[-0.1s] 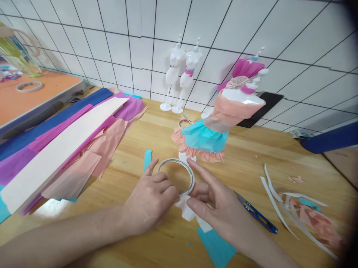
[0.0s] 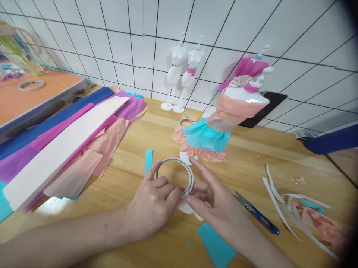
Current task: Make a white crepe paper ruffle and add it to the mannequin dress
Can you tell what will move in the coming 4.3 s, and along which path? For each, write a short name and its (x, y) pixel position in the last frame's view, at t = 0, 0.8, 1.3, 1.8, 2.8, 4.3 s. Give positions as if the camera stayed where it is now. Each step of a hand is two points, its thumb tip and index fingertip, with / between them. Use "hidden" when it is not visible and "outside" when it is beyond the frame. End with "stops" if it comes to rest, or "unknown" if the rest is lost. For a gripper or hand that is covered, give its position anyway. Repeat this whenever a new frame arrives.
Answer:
white crepe paper ruffle: (187, 208) (187, 198) (184, 199) (184, 203) (188, 204) (185, 202)
white tape roll: (175, 177) (178, 179) (179, 180) (183, 184) (178, 181) (179, 181)
left hand: (176, 191)/(177, 196) (182, 190)/(173, 204) (184, 191)/(180, 203) (189, 196)/(193, 199) (190, 204)/(182, 210) (184, 197)/(182, 207)
right hand: (186, 193)/(188, 160) (192, 195)/(194, 196) (191, 199)/(193, 207) (191, 195)/(193, 206) (190, 195)/(204, 203) (191, 195)/(200, 208)

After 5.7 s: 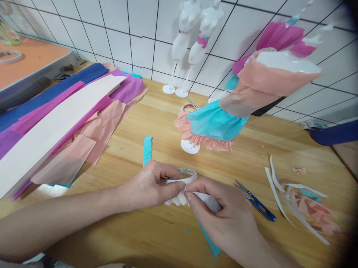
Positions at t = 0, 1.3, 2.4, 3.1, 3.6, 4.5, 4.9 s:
white crepe paper ruffle: (182, 197) (189, 192) (186, 193) (175, 189) (186, 183) (197, 179) (192, 186)
white tape roll: (183, 176) (184, 170) (181, 169) (185, 166) (188, 164) (173, 156) (183, 158)
left hand: (188, 185)/(183, 197) (185, 186)/(180, 195) (184, 191)/(177, 200) (177, 156)/(168, 176) (185, 175)/(168, 180) (178, 176)/(166, 189) (180, 177)/(164, 186)
right hand: (192, 190)/(191, 202) (197, 185)/(209, 197) (192, 183)/(207, 191) (179, 174)/(186, 177) (188, 168)/(195, 173) (192, 173)/(192, 160) (200, 177)/(200, 188)

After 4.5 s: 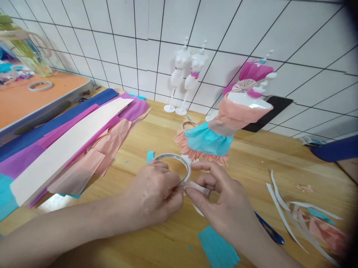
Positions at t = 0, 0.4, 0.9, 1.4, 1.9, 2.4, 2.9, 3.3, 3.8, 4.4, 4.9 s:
white crepe paper ruffle: (193, 190) (188, 196) (189, 199) (190, 198) (186, 193) (186, 193) (187, 196) (185, 193) (182, 194) (185, 188) (185, 191)
white tape roll: (172, 169) (180, 171) (182, 172) (180, 172) (180, 170) (181, 170) (183, 172) (181, 170) (184, 175) (180, 165) (181, 169)
left hand: (177, 187)/(166, 198) (178, 188)/(164, 195) (182, 190)/(170, 202) (182, 189)/(168, 196) (180, 184)/(168, 193) (180, 185)/(168, 192) (180, 187)/(166, 192) (179, 186)/(165, 191) (182, 182)/(171, 193) (184, 179)/(172, 190) (185, 182)/(168, 190)
right hand: (190, 185)/(190, 173) (196, 189)/(196, 198) (197, 190)/(199, 203) (192, 185)/(201, 198) (194, 185)/(197, 197) (194, 186)/(195, 198) (195, 185)/(202, 197) (190, 178)/(208, 188) (191, 176)/(189, 176) (198, 179)/(197, 183) (194, 184)/(196, 195)

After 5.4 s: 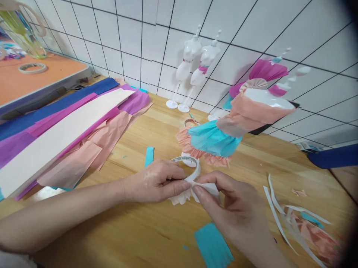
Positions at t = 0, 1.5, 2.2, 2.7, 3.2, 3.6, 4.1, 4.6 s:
right hand: (196, 186)/(196, 193) (198, 183)/(201, 198) (198, 180)/(202, 195) (199, 181)/(200, 195) (203, 180)/(200, 187) (197, 182)/(195, 188) (200, 182)/(197, 189) (200, 179)/(200, 190)

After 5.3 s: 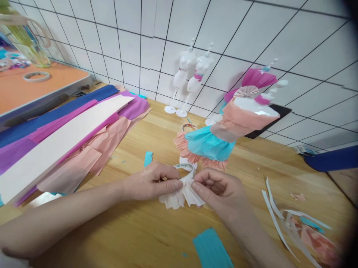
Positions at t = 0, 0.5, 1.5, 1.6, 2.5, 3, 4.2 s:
white crepe paper ruffle: (183, 195) (183, 195) (171, 202) (167, 201) (186, 178) (151, 220) (160, 223)
white tape roll: (182, 170) (183, 170) (186, 181) (185, 183) (175, 191) (170, 195) (173, 205)
left hand: (184, 184)/(167, 192) (183, 186)/(166, 193) (171, 187)/(161, 197) (168, 186)/(160, 195) (157, 132)/(163, 156) (146, 183)/(147, 187) (163, 203)/(150, 198)
right hand: (191, 181)/(197, 190) (194, 184)/(196, 195) (207, 189)/(211, 196) (210, 188)/(206, 185) (205, 191)/(192, 189) (188, 199)/(176, 208) (196, 205)/(189, 220)

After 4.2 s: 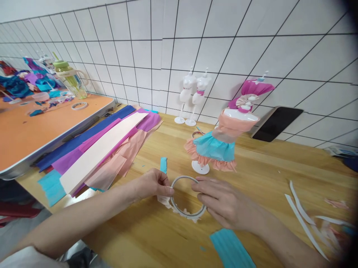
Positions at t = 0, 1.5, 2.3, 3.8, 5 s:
white crepe paper ruffle: (178, 211) (179, 194) (179, 193) (193, 242) (195, 227)
white tape roll: (188, 197) (195, 185) (198, 184) (201, 214) (205, 205)
left hand: (179, 194)/(168, 192) (169, 172)/(163, 176) (172, 176)/(168, 166) (174, 221)/(171, 230) (178, 212)/(172, 217)
right hand: (207, 197)/(202, 209) (207, 196)/(204, 198) (209, 193)/(203, 192) (222, 212)/(201, 204) (242, 226)/(227, 201)

